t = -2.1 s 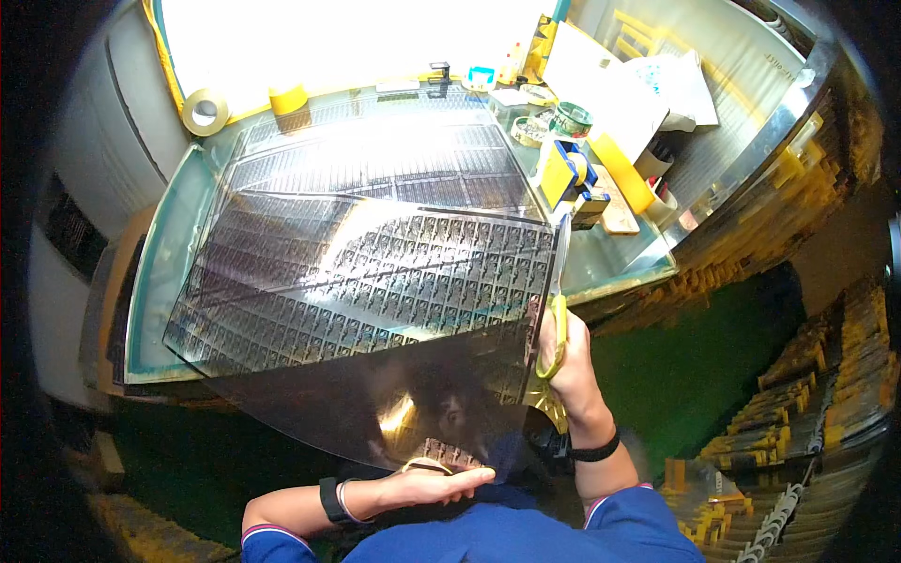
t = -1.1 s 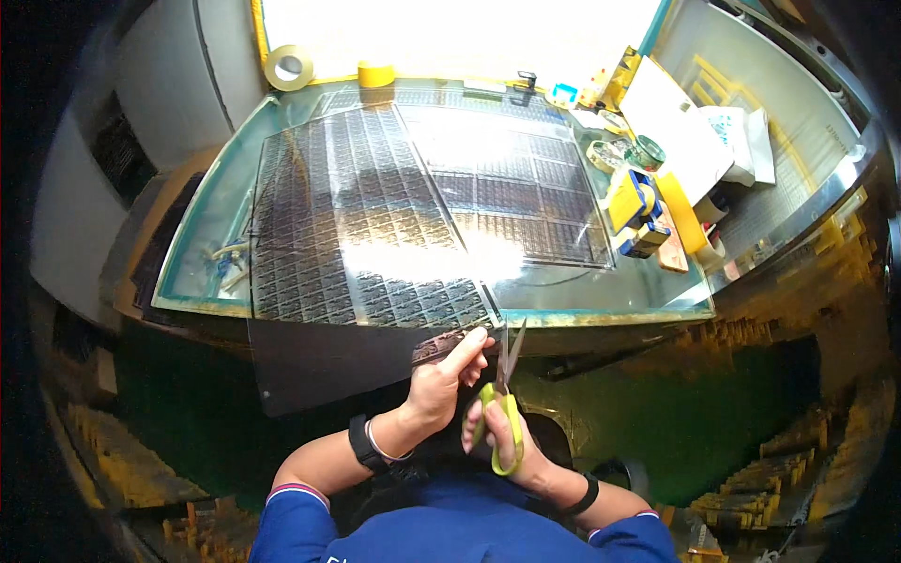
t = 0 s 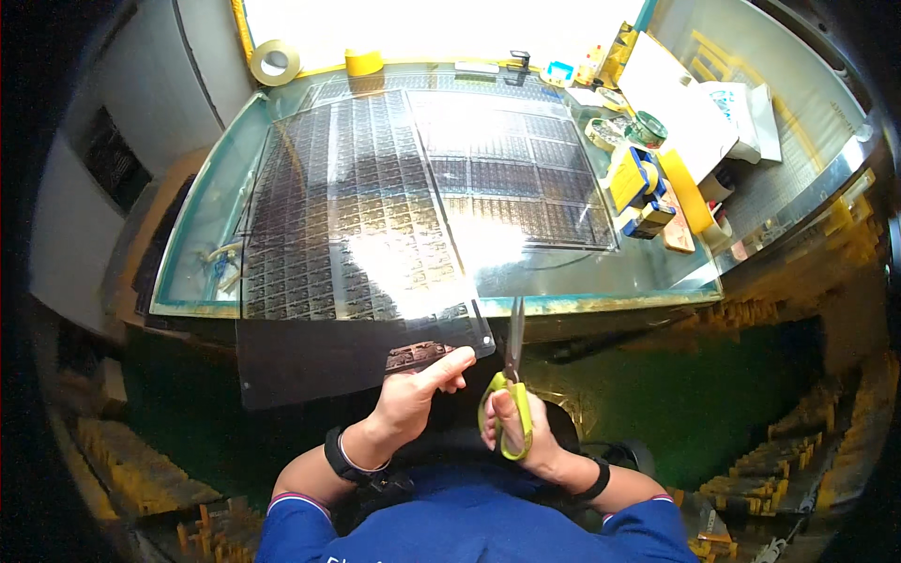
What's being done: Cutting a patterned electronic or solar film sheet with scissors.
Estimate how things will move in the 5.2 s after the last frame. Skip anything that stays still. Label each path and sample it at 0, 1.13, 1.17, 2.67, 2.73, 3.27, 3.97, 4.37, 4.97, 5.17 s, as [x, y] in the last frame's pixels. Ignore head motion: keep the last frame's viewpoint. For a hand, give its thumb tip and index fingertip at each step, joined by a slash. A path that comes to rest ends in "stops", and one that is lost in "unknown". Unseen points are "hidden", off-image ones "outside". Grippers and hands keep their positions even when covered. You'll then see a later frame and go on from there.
yellow-green handled scissors: [511, 380] [618, 254] [619, 252] [637, 230] [642, 236] [629, 241] [512, 340] [603, 322] [597, 333] [593, 315]
dark patterned film sheet: [352, 232] [477, 181] stops
dark patterned film sheet with clear center stripe: hidden hidden hidden [165, 278] [163, 275] [135, 263] [329, 215] [380, 231] [397, 246] [360, 230]
left hand: [463, 353]/[467, 357] [234, 222]/[224, 197] [236, 217]/[215, 187] [190, 331]/[192, 336] [181, 325]/[183, 331] [165, 279]/[163, 262] [461, 378]/[459, 327] [244, 328]/[258, 322] [332, 328]/[339, 335] [303, 345]/[314, 349]
right hand: [500, 387]/[490, 411] [593, 246]/[586, 249] [592, 245]/[585, 249] [621, 251]/[607, 247] [617, 253]/[607, 249] [595, 280]/[635, 225] [483, 350]/[482, 348] [553, 341]/[564, 341] [561, 360]/[574, 361] [552, 341]/[567, 341]

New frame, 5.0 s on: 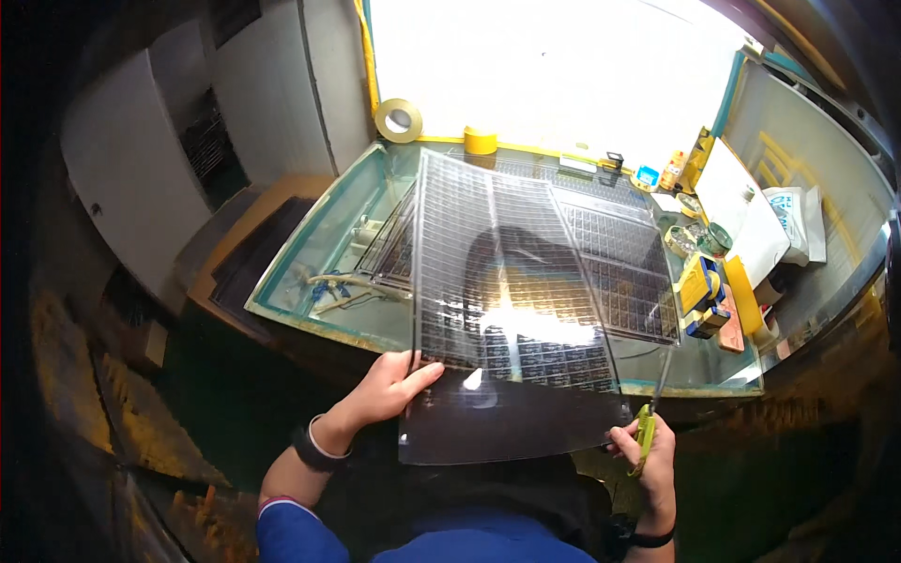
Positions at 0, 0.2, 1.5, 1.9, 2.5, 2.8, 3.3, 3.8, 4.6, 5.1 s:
yellow-green handled scissors: [650, 411] [650, 394] [569, 460] [567, 460] [567, 460] [567, 460] [569, 461] [582, 453] [583, 435] [580, 435]
dark patterned film sheet with clear center stripe: [504, 317] [480, 297] [455, 310] [452, 310] [451, 311] [452, 311] [453, 312] [454, 313] [475, 322] [471, 324]
left hand: [435, 372]/[437, 379] [406, 380]/[413, 385] [551, 393]/[558, 405] [551, 397]/[561, 407] [554, 402]/[563, 407] [556, 405]/[564, 408] [557, 408]/[562, 412] [553, 397]/[563, 407] [579, 406]/[583, 414] [575, 411]/[580, 415]
right hand: [617, 430]/[628, 432] [615, 412]/[626, 414] [552, 466]/[549, 482] [552, 465]/[546, 482] [551, 465]/[546, 481] [550, 466]/[547, 482] [552, 466]/[552, 488] [563, 462]/[551, 478] [568, 431]/[547, 426] [564, 433]/[546, 429]

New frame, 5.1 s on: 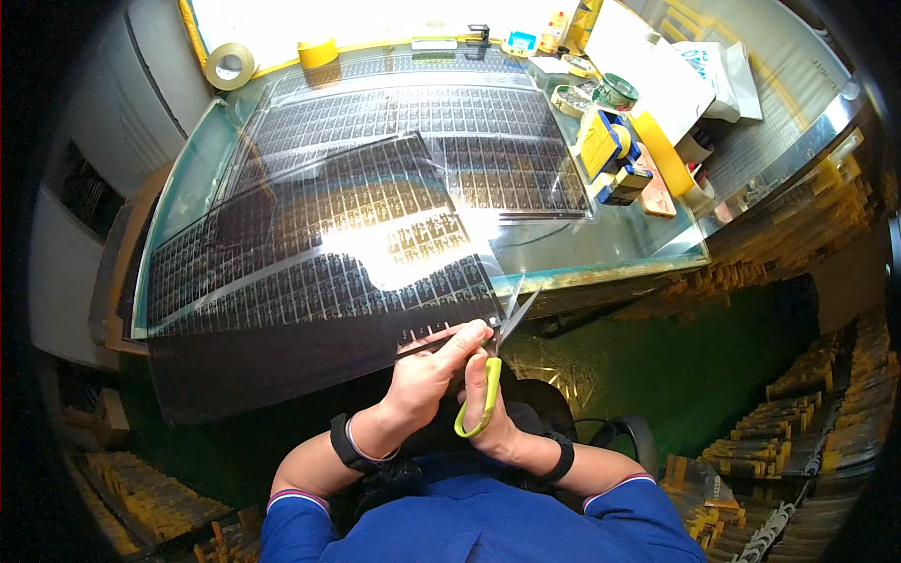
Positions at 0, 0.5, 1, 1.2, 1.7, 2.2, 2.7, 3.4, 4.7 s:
yellow-green handled scissors: [494, 356] [490, 375] [490, 386] [489, 384] [495, 382] [495, 383] [498, 380] [506, 374] [523, 345]
dark patterned film sheet with clear center stripe: [317, 260] [307, 250] [295, 252] [297, 252] [303, 254] [304, 257] [311, 260] [317, 272] [334, 288]
left hand: [475, 330]/[487, 332] [451, 341]/[460, 338] [448, 329]/[455, 342] [457, 335]/[461, 344] [463, 347]/[470, 355] [463, 353]/[473, 363] [472, 366]/[473, 384] [483, 384]/[484, 404] [503, 418]/[500, 438]
right hand: [472, 360]/[452, 357] [477, 386]/[471, 409] [467, 402]/[474, 417] [469, 395]/[478, 415] [473, 396]/[487, 415] [475, 397]/[492, 420] [477, 392]/[491, 409] [488, 391]/[493, 403] [505, 367]/[507, 377]

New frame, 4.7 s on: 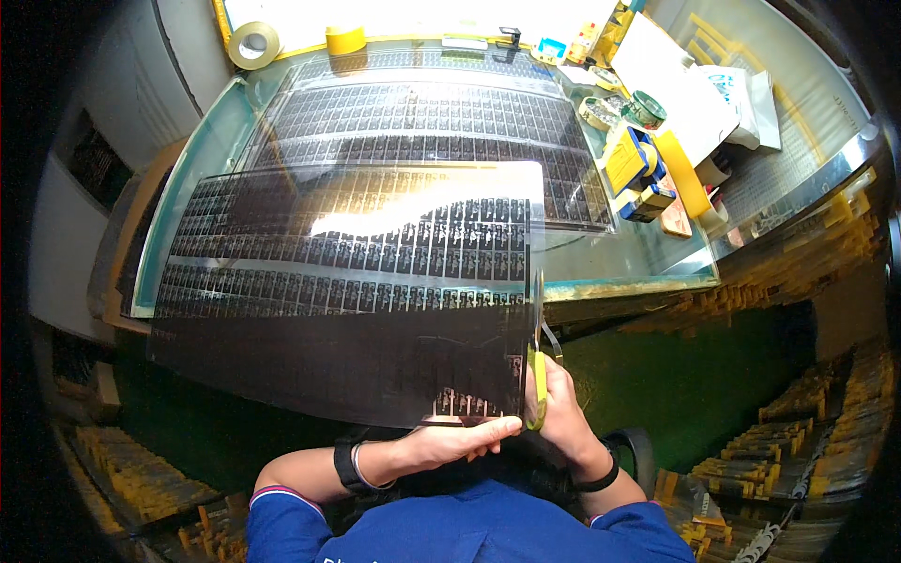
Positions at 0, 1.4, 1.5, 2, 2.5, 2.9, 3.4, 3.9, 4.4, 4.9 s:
yellow-green handled scissors: [538, 352] [561, 322] [567, 315] [582, 303] [601, 288] [609, 284] [500, 373] [504, 366] [509, 358] [502, 373]
dark patterned film sheet with clear center stripe: [352, 281] [372, 292] [376, 292] [387, 291] [398, 291] [405, 271] [329, 232] [335, 229] [343, 236] [334, 235]
left hand: [515, 423]/[509, 442] [520, 453]/[508, 472] [524, 455]/[508, 478] [528, 461]/[508, 484] [525, 468]/[497, 491] [494, 456]/[474, 469] [329, 380]/[340, 374] [479, 317]/[487, 324] [492, 330]/[501, 339] [472, 343]/[482, 354]
right hand: [518, 372]/[520, 382] [539, 346]/[532, 332] [544, 342]/[542, 327] [557, 329]/[555, 321] [576, 311]/[572, 307] [589, 294]/[580, 310] [478, 385]/[481, 407] [491, 376]/[473, 391] [490, 362]/[466, 369] [499, 379]/[479, 403]

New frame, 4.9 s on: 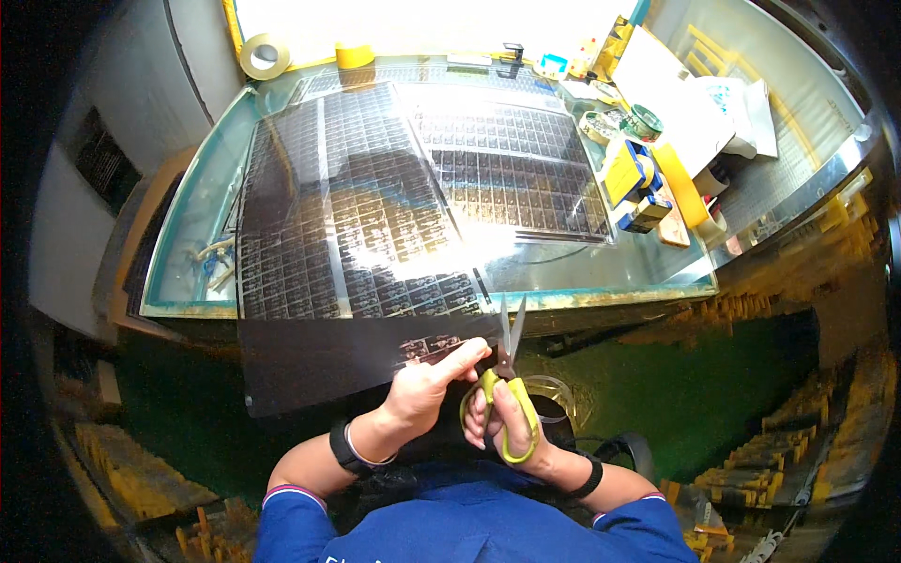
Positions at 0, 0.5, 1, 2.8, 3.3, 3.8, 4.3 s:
yellow-green handled scissors: [504, 377] [505, 395] [574, 363] [537, 372] [503, 374] stops
dark patterned film sheet with clear center stripe: [345, 242] [341, 236] [304, 258] [319, 254] [338, 255] stops
left hand: [476, 348]/[485, 358] [458, 354]/[466, 357] [370, 347]/[370, 345] [462, 343]/[472, 354] [495, 330]/[496, 347] [504, 335]/[501, 350] [495, 340]/[497, 354]
right hand: [501, 383]/[482, 406] [492, 403]/[496, 437] [574, 377]/[545, 396] [525, 376]/[497, 391] [490, 385]/[461, 390] [485, 379]/[462, 384] [491, 386]/[468, 398]

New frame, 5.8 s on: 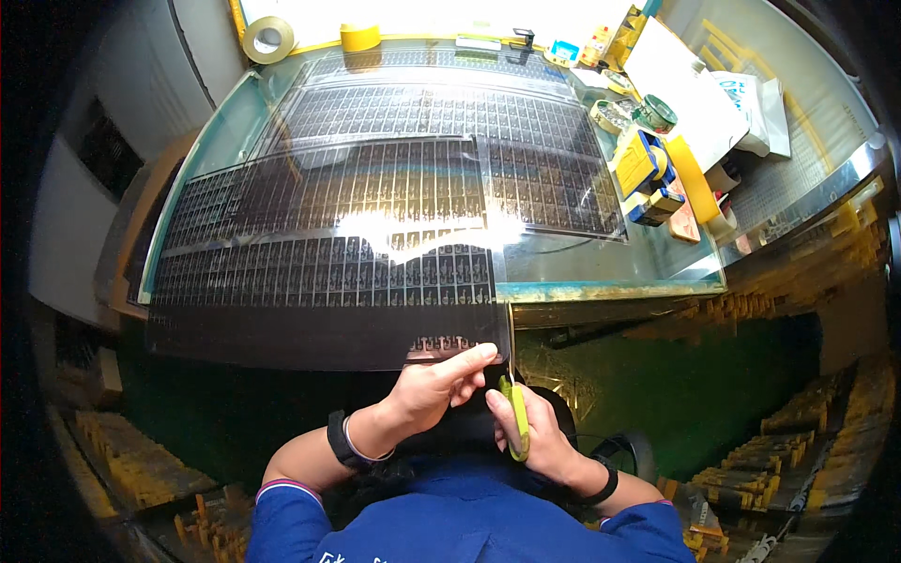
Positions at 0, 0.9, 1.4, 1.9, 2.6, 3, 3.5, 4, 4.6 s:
yellow-green handled scissors: [512, 384] [516, 384] [515, 381] [523, 373] [528, 367] [515, 371] [507, 385] [510, 384] [526, 372]
dark patterned film sheet with clear center stripe: [331, 242] [333, 243] [337, 248] [335, 240] [274, 251] [286, 244] [323, 236] [330, 237] [281, 244]
left hand: [485, 349]/[492, 360] [490, 353]/[493, 367] [493, 358]/[494, 374] [488, 336]/[492, 350] [486, 324]/[485, 345] [484, 325]/[486, 340] [471, 337]/[477, 349] [480, 341]/[484, 349] [499, 333]/[497, 359]
right hand: [492, 395]/[500, 417] [495, 396]/[501, 413] [496, 394]/[504, 412] [501, 390]/[501, 399] [512, 391]/[503, 386] [499, 389]/[494, 404] [485, 401]/[482, 414] [488, 398]/[487, 412] [514, 387]/[507, 392]

